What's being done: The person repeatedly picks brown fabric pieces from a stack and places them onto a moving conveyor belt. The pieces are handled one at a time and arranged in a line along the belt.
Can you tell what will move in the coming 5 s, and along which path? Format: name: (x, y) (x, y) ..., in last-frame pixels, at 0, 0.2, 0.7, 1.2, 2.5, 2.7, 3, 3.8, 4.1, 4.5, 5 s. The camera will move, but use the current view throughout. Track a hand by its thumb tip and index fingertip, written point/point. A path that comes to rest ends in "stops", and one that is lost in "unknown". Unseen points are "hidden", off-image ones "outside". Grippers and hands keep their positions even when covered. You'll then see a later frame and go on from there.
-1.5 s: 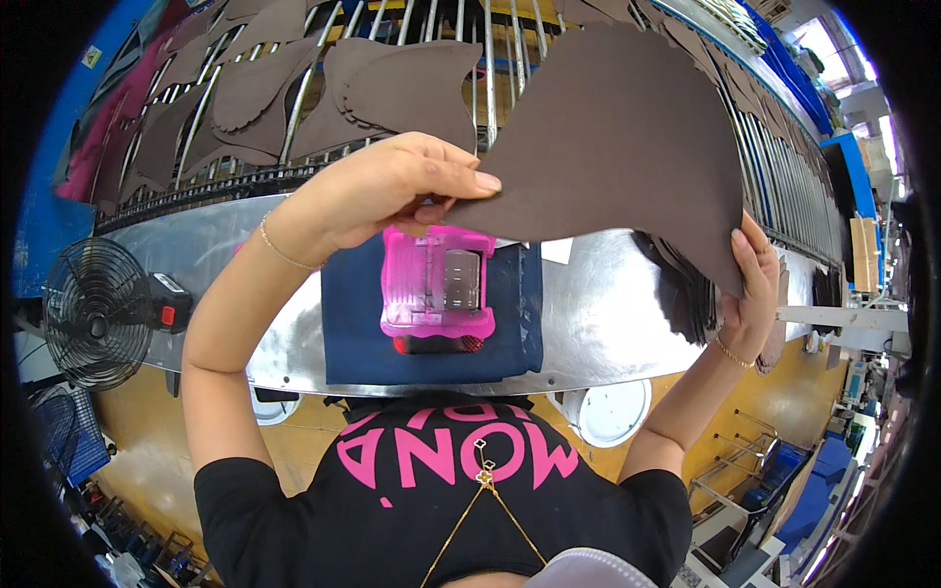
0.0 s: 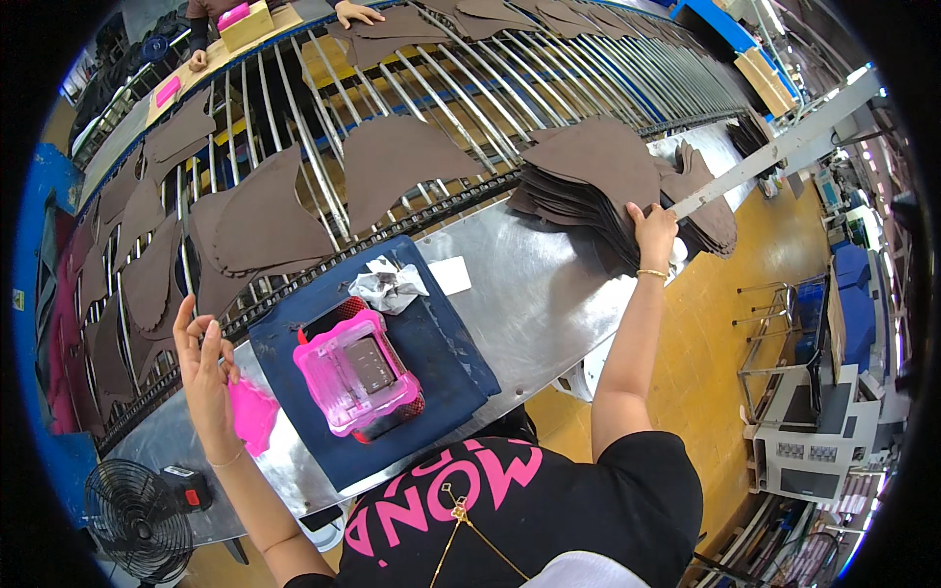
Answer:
brown fabric piece: (600, 162) (598, 158) (463, 112) (256, 265) (197, 488) (345, 174) (342, 166) (315, 203) stops
brown fabric piece: hidden hidden hidden (590, 162) (590, 162) (590, 162) (590, 162) (600, 158) (596, 157) (606, 154) (289, 214)
left hand: (210, 324)/(192, 297) (223, 324)/(200, 294) (240, 327)/(216, 292) (158, 411)/(157, 396) (340, 185)/(335, 170) (207, 197)/(186, 156) (171, 350)/(146, 325) (207, 351)/(178, 325) (216, 346)/(187, 318) (219, 353)/(193, 323) (221, 317)/(218, 299)
right hand: (627, 205)/(652, 208) (627, 204)/(656, 205) (625, 147)/(625, 136) (368, 328)/(363, 293) (632, 157)/(634, 150) (527, 114)/(530, 102) (428, 135)/(425, 134) (642, 173)/(664, 177) (639, 198)/(664, 203) (659, 183)/(663, 174) (465, 222)/(474, 191)

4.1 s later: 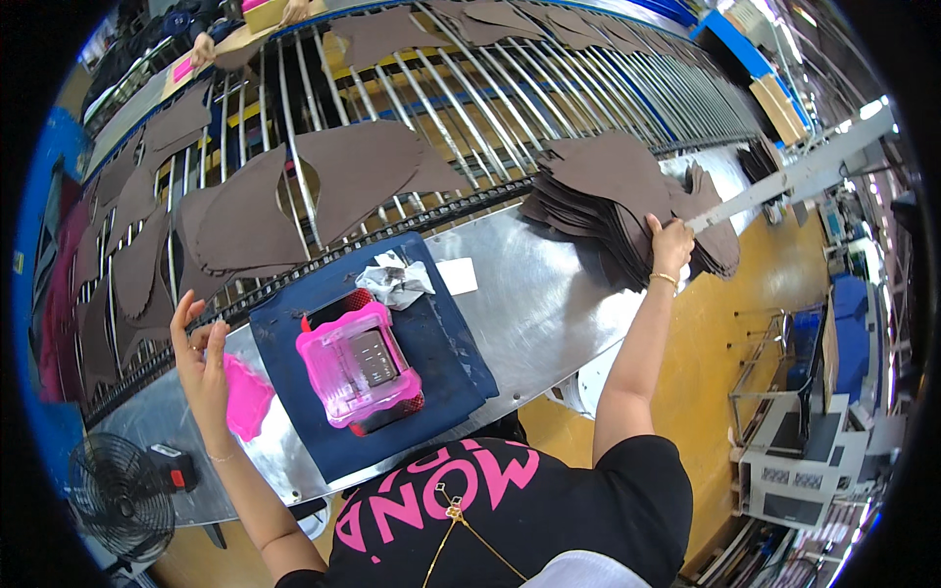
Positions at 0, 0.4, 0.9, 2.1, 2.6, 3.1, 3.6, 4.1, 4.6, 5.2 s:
brown fabric piece: (615, 173) (626, 171) (333, 184) (546, 290) (531, 116) (374, 143) (364, 160) hidden hidden (370, 187)
brown fabric piece: hidden hidden (597, 200) (597, 200) (613, 184) (620, 176) (627, 168) (374, 129) (283, 240) (529, 308)
left hand: (219, 324)/(192, 291) (221, 331)/(197, 297) (230, 294)/(228, 275) (370, 352)/(370, 341) (447, 88)/(419, 93) (333, 172)/(310, 156) (327, 190)/(297, 176) (242, 266)/(250, 251) (170, 400)/(167, 390) (370, 355)/(372, 345)
right hand: (652, 218)/(676, 226) (674, 205)/(679, 197) (489, 224)/(500, 195) (593, 293)/(595, 288) (663, 183)/(665, 169) (645, 217)/(672, 225) (671, 201)/(682, 190) (485, 238)/(491, 217) (394, 330)/(388, 319) (584, 296)/(580, 287)

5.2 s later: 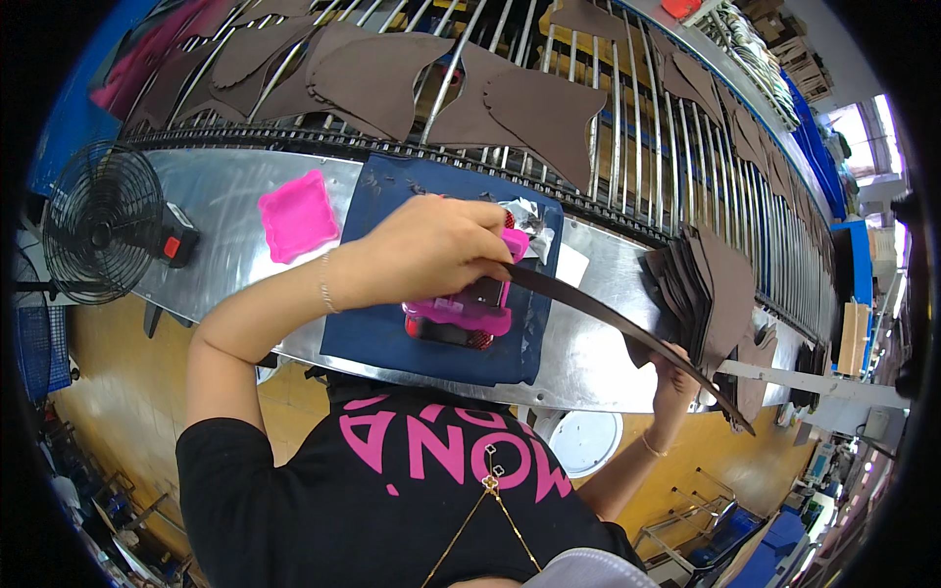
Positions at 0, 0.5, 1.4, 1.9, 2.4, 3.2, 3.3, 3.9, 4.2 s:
brown fabric piece: (632, 331) (761, 226) (533, 75) (495, 79) stops
brown fabric piece: (726, 290) (726, 290) (726, 290) (726, 290) (722, 285) (570, 70) (501, 87) (479, 237) (608, 327)
left hand: (489, 271)/(499, 264) (728, 79)/(734, 67) (477, 23)/outside (382, 101)/(396, 73) (429, 142)/(430, 142) (343, 106)/(351, 87) (270, 115)/(280, 102) (369, 215)/(368, 207) (485, 259)/(489, 251)
right hand: (653, 354)/(656, 345) (721, 286)/(739, 279) (529, 115)/(531, 107) (706, 260)/(700, 264) (706, 335)/(717, 355) (609, 228)/(630, 221) (551, 236)/(572, 228) (584, 307)/(585, 297) (663, 370)/(670, 356)

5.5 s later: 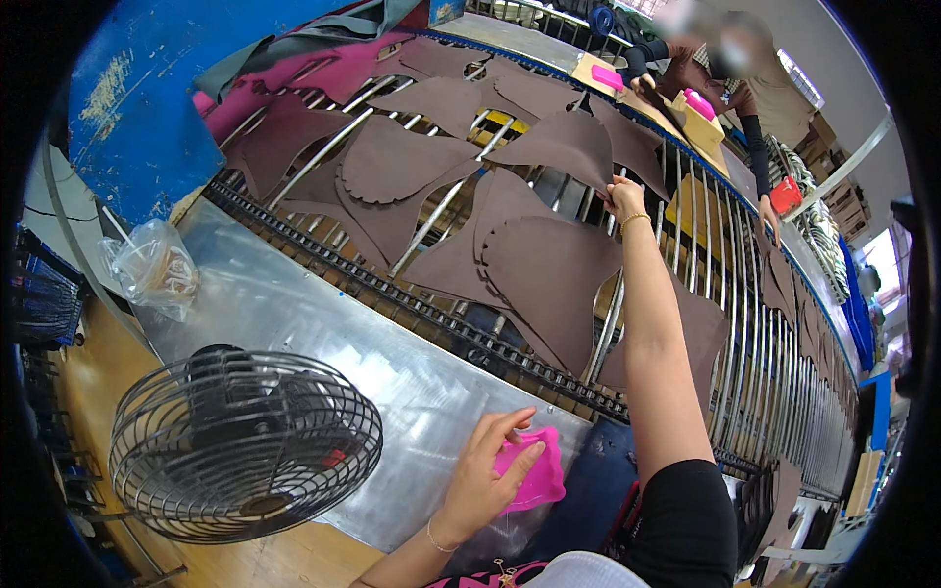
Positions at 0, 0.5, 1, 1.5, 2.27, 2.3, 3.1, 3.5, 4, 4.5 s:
brown fabric piece: (566, 144) (587, 175) stops
brown fabric piece: (783, 499) (783, 499) (783, 499) (777, 495) (808, 444) (800, 455) (720, 508) (768, 539) (798, 487) (760, 383)
left hand: (542, 449)/(534, 410) (528, 434)/(522, 403) (487, 403)/(495, 383) (543, 433)/(546, 411) (701, 475)/(701, 440) (703, 478)/(698, 445) (637, 523)/(634, 515) (687, 554)/(693, 546) (747, 520)/(731, 534) (720, 467)/(714, 445)
right hand: (614, 187)/(614, 176) (645, 209)/(645, 198) (779, 497)/(781, 502) (758, 527)/(756, 540) (804, 508)/(815, 484) (798, 511)/(809, 485) (715, 545)/(719, 540) (745, 562)/(745, 567) (801, 518)/(802, 504) (781, 427)/(779, 416)

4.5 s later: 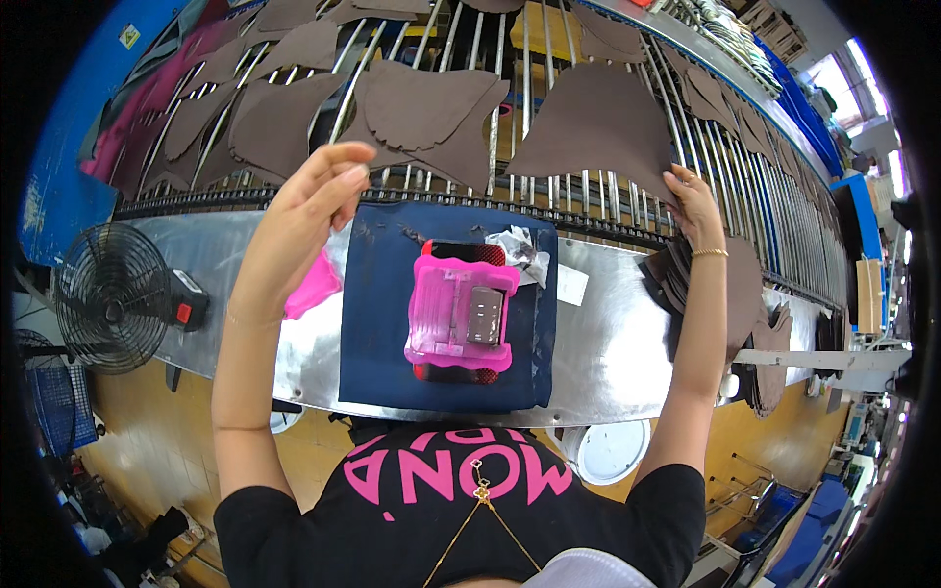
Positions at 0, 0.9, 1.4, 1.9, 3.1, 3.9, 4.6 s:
brown fabric piece: (600, 129) (553, 153) stops
brown fabric piece: (740, 287) (736, 274) (740, 281) (666, 150) (629, 333) (606, 97) (517, 131)
left hand: (359, 170)/(373, 159) (347, 205)/(357, 177) (330, 219)/(341, 197) (426, 207)/(421, 161) (493, 307)/(501, 291) (365, 125)/(372, 94) (310, 203)/(314, 188)
right hand: (664, 174)/(665, 167) (725, 326)/(732, 349) (730, 327)/(753, 335) (697, 261)/(692, 245) (666, 358)/(668, 353) (621, 167)/(633, 158) (644, 210)/(640, 215)

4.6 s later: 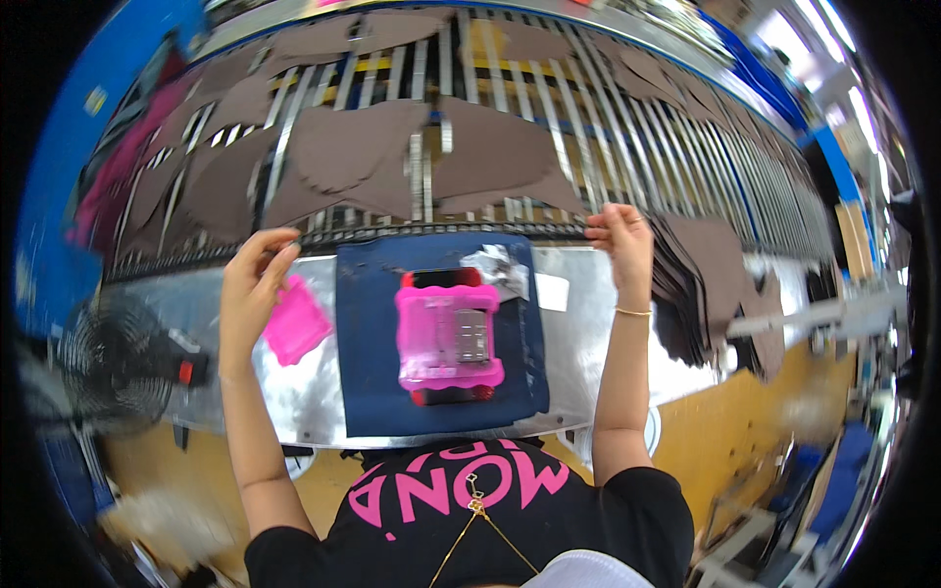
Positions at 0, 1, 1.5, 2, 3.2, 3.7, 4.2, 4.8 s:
brown fabric piece: (709, 265) (708, 254) (725, 221) (412, 211) (592, 201) (293, 50) (304, 84) (277, 82)
left hand: (290, 253)/(291, 239) (335, 269)/(335, 256) (362, 262)/(359, 245) (268, 261)/(275, 256) (472, 287)/(466, 244) (256, 275)/(243, 257) (279, 286)/(272, 267) (261, 282)/(257, 260)
right hand: (610, 204)/(607, 210) (715, 295)/(732, 316) (748, 268)/(766, 257) (515, 305)/(525, 260) (730, 271)/(727, 267) (376, 59)/(369, 51) (376, 76)/(377, 66) (551, 142)/(555, 128)

